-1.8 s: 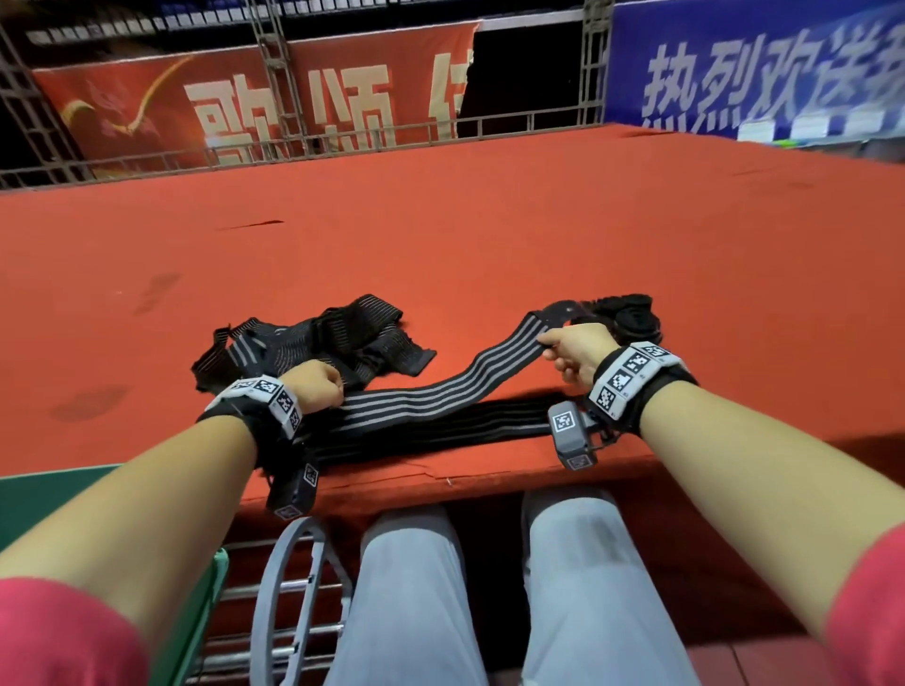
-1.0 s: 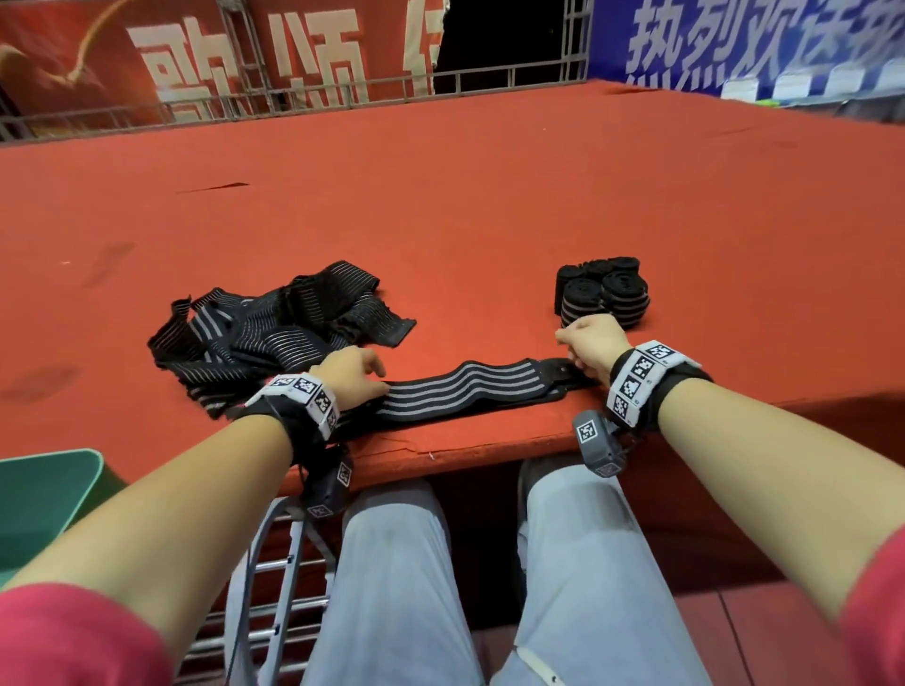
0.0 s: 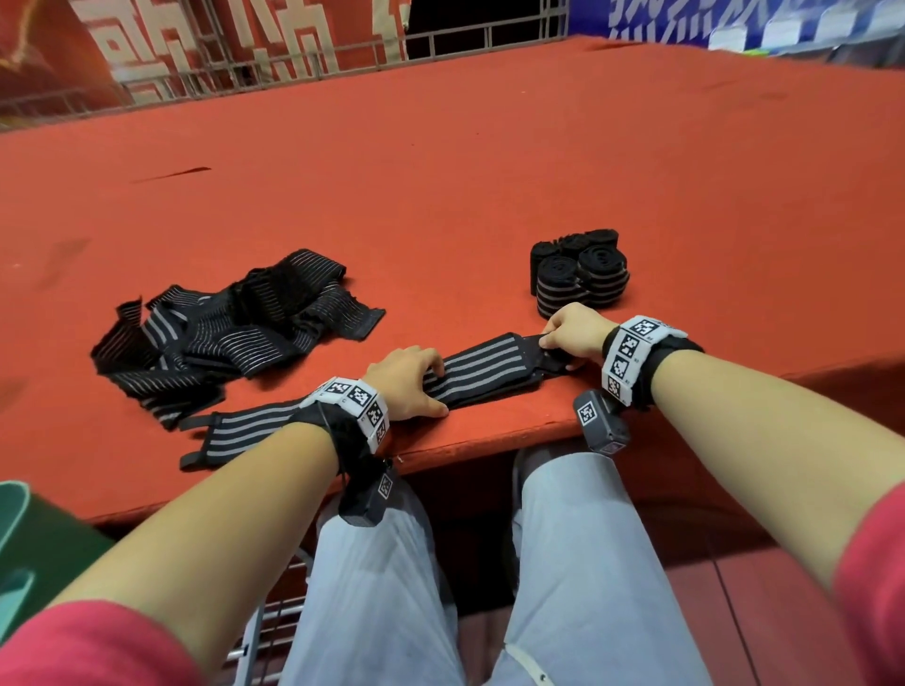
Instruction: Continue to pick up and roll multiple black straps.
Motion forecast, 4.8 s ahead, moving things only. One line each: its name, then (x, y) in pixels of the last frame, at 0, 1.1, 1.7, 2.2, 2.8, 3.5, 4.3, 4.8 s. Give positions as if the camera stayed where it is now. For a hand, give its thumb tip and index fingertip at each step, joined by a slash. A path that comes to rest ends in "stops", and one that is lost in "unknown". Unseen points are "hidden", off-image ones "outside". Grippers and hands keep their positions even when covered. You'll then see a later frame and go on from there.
black strap with wide grey stripes: (452, 378) (410, 393) (389, 398) (390, 396) (387, 386) (395, 334) (386, 347) (410, 341)
left hand: (449, 414)/(441, 378) (365, 438)/(368, 394) (306, 450)/(305, 412) (318, 424)/(306, 395) (311, 418)/(308, 403) (354, 368)/(347, 362) (349, 407)/(353, 399) (401, 407)/(384, 369)
right hand: (543, 344)/(545, 350) (495, 368)/(494, 349) (482, 411)/(479, 381) (496, 377)/(483, 372) (483, 313)/(458, 322) (439, 253)/(420, 258) (411, 332)/(398, 316) (460, 413)/(432, 392)

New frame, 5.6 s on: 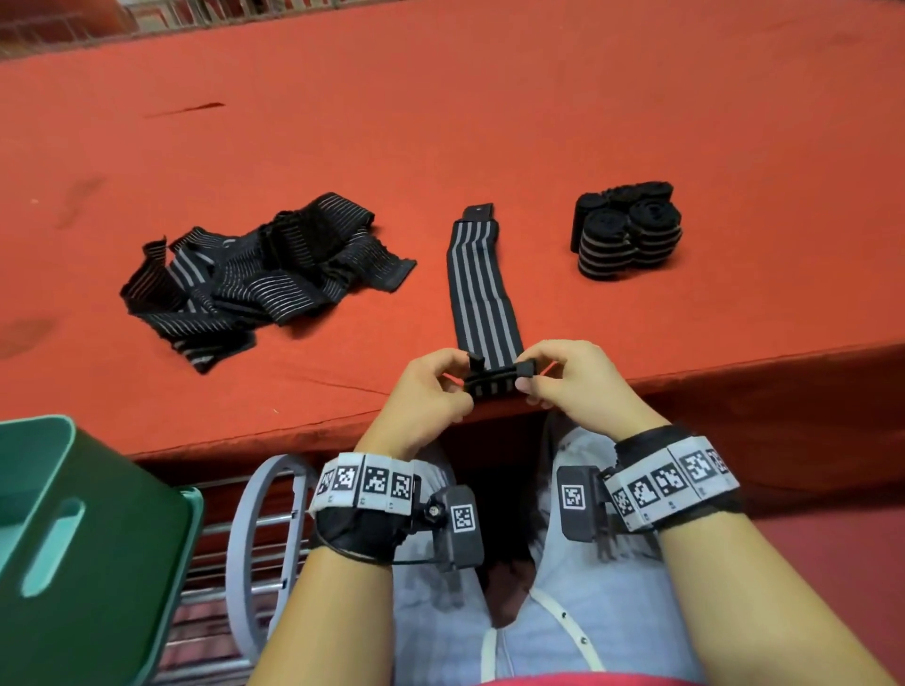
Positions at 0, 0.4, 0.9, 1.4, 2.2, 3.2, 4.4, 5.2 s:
left hand: (465, 401)/(483, 372) (475, 378)/(481, 369) (480, 370)/(474, 371) (492, 395)/(490, 375) (481, 388)/(487, 375) (488, 378)/(483, 355) (481, 372)/(488, 360) (489, 382)/(489, 349)
right hand: (520, 383)/(515, 374) (516, 375)/(507, 365) (518, 365)/(531, 360) (516, 376)/(510, 374) (518, 384)/(515, 371) (510, 353)/(508, 354) (515, 371)/(517, 357) (513, 345)/(515, 344)

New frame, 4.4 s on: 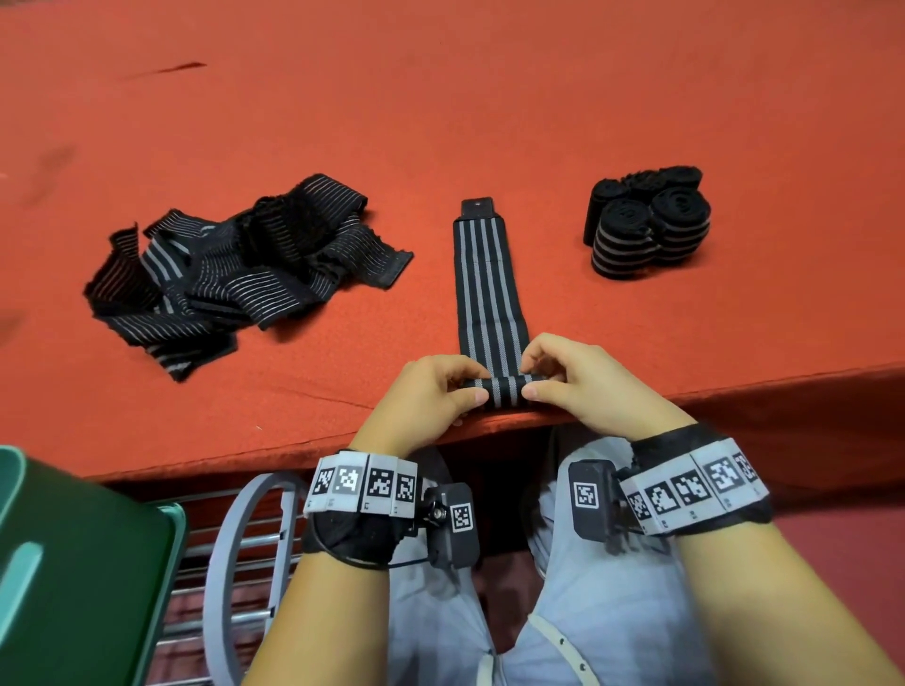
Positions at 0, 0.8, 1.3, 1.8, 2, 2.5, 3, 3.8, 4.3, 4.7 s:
black strap with wide grey stripes: (489, 311) (490, 312) (491, 309) (496, 322) (496, 321) (496, 320) (494, 321) (496, 332) (495, 327) (495, 325)
left hand: (484, 391)/(492, 378) (493, 400)/(493, 363) (490, 396)/(494, 359) (497, 395)/(494, 374) (494, 392)/(494, 373) (490, 377)/(496, 361) (490, 378)/(493, 359) (485, 366)/(486, 366) (505, 381)/(495, 355) (494, 354)/(492, 337)
right hand: (522, 391)/(524, 376) (520, 360)/(522, 359) (520, 394)/(515, 360) (528, 391)/(523, 375) (528, 390)/(524, 373) (524, 375)/(513, 357) (524, 382)/(509, 353) (529, 373)/(524, 362) (527, 355)/(524, 347) (521, 378)/(508, 340)

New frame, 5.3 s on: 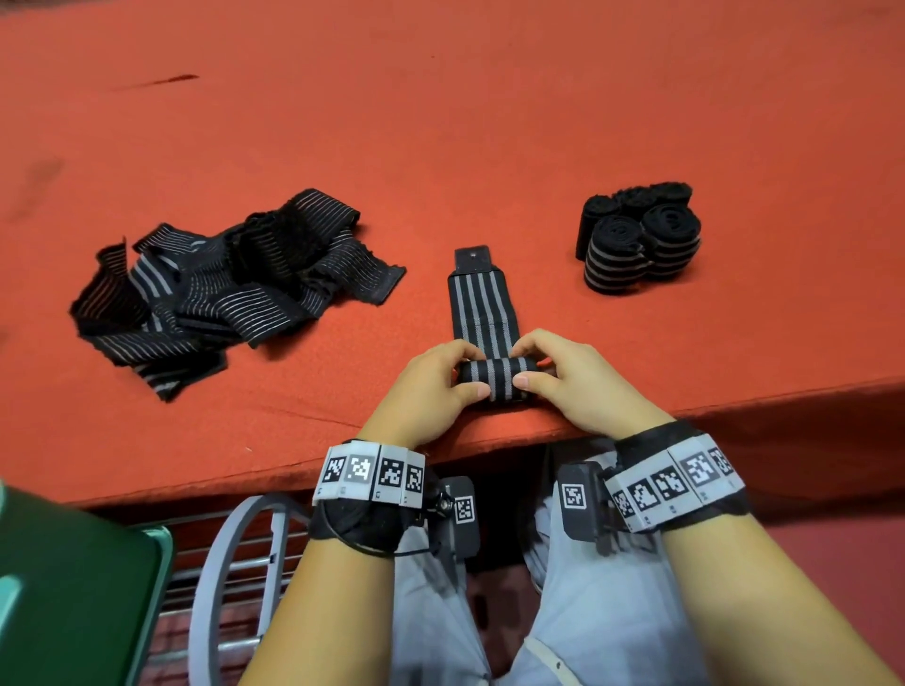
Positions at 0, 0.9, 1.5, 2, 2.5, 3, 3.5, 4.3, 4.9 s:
black strap with wide grey stripes: (489, 345) (492, 364) (491, 358) (492, 361) (497, 382) (493, 371) (497, 384) (494, 364) (489, 343)
left hand: (487, 385)/(485, 359) (483, 386)/(487, 376) (488, 373)/(485, 352) (486, 403)/(484, 354) (492, 419)/(486, 379) (483, 389)/(484, 359) (483, 379)/(480, 376) (490, 374)/(483, 338) (483, 372)/(476, 318)
right hand: (514, 376)/(509, 357) (513, 376)/(508, 376) (505, 380)/(499, 356) (513, 414)/(499, 352) (523, 429)/(508, 375) (514, 399)/(502, 361) (513, 388)/(514, 368) (505, 356)/(511, 336) (503, 350)/(495, 320)

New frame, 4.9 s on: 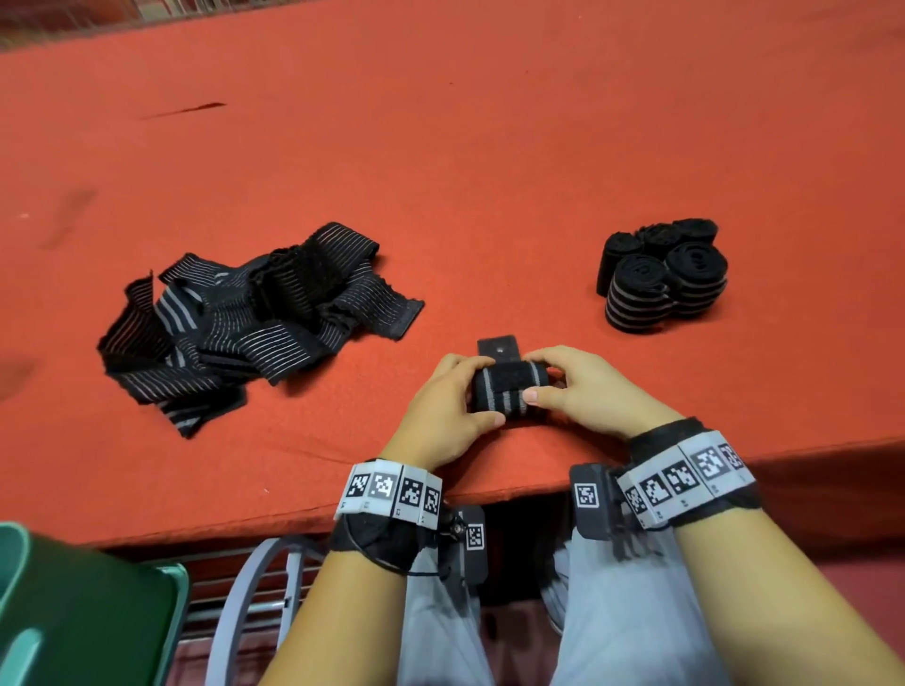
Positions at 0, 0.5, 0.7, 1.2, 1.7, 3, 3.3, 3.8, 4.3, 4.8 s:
black strap with wide grey stripes: (509, 386) (516, 414) (516, 409) (510, 393) (516, 396) (511, 374) (510, 373) (511, 387) (679, 287) (800, 177)
left hand: (503, 416)/(495, 359) (497, 403)/(500, 386) (501, 397)/(500, 372) (498, 403)/(498, 371) (498, 373)/(506, 376) (504, 360)/(497, 347) (503, 360)/(496, 347) (506, 381)/(490, 348) (617, 303)/(589, 262) (733, 235)/(687, 193)
right hand: (523, 393)/(515, 361) (530, 401)/(529, 388) (524, 386)/(526, 382) (513, 418)/(510, 368) (517, 384)/(516, 357) (513, 349)/(510, 340) (509, 375)/(515, 334) (517, 388)/(502, 331) (617, 280)/(612, 230) (725, 209)/(715, 169)

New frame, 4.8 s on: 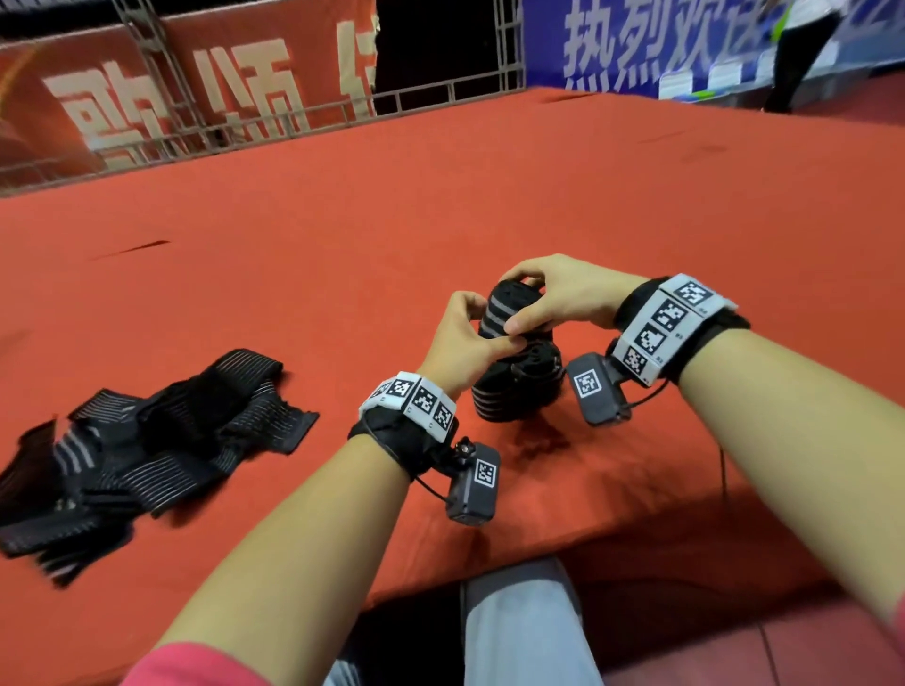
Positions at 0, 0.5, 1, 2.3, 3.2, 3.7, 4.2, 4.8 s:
black strap with wide grey stripes: (512, 313) (521, 308) (554, 302) (578, 357) (555, 354) stops
black strap with thin pinstripes: (219, 400) (219, 400) (219, 400) (219, 400) (219, 400) (231, 397) (231, 385) (224, 335)
left hand: (522, 343)/(489, 311) (521, 340)/(518, 292) (563, 332)/(555, 296) (503, 352)/(520, 342) (214, 420)/(228, 399) (181, 441)/(195, 409) (204, 454)/(212, 417) (242, 382)/(233, 365)
right hand: (503, 327)/(498, 295) (519, 284)/(515, 297) (538, 319)/(545, 304) (564, 364)/(559, 310) (279, 402)/(268, 359) (245, 454)/(256, 410) (257, 364)/(264, 373) (217, 299)/(225, 308)

